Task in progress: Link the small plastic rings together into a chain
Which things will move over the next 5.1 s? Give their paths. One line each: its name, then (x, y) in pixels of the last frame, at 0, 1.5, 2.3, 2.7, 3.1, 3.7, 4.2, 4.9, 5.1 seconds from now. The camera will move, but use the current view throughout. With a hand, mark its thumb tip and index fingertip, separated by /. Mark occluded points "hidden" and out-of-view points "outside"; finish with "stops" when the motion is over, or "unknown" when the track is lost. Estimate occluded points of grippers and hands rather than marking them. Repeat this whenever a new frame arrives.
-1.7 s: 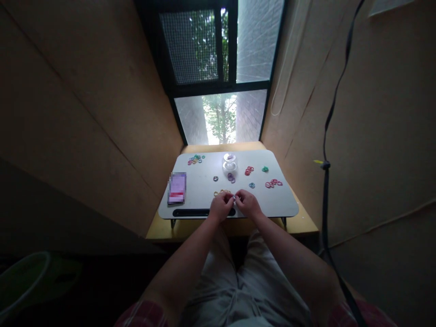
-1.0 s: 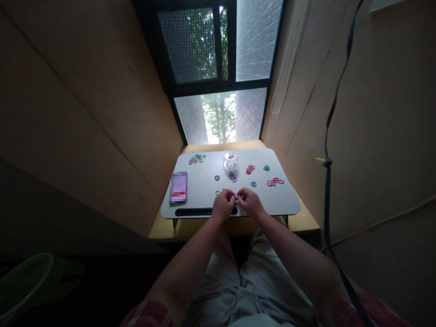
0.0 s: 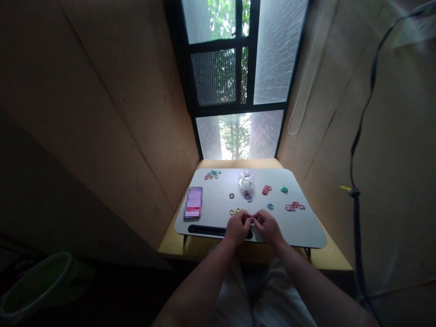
linked blue plastic rings: (252, 220) (251, 220) (273, 202) (272, 205) (272, 207) stops
left hand: (249, 219)/(251, 219) (249, 218)/(251, 219) (250, 218)/(251, 219) (251, 219)/(252, 219) (251, 220)/(252, 220) (240, 205)/(241, 205) (207, 174)/(208, 171) (213, 177)/(213, 178) (216, 175)/(215, 176)
right hand: (254, 219)/(255, 221) (255, 221)/(255, 223) (274, 201)/(273, 203) (274, 204)/(272, 205) (264, 216)/(263, 202) (258, 217)/(254, 218) (256, 218)/(258, 223) stops

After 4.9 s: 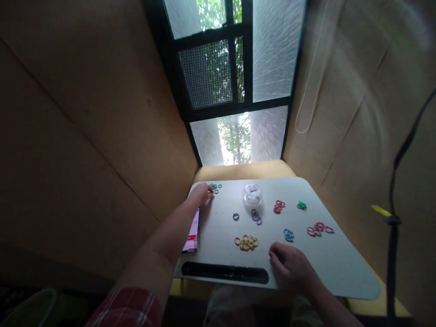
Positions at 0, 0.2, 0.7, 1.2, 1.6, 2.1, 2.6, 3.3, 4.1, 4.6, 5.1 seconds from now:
yellow plastic ring: (211, 192) (212, 190) (275, 275) (266, 252) (265, 256) stops
left hand: (212, 194)/(213, 194) (214, 192)/(214, 193) (271, 274)/(273, 274) (264, 257)/(265, 255) (262, 254)/(262, 255) (263, 257)/(262, 256) stops
right hand: (272, 254)/(273, 260) (272, 253)/(273, 260) (272, 253)/(270, 254) (269, 247)/(263, 245) (267, 254)/(266, 254) (268, 253)/(269, 256) (267, 253)/(269, 254) (267, 256)/(265, 256) (265, 257)/(262, 258) stops

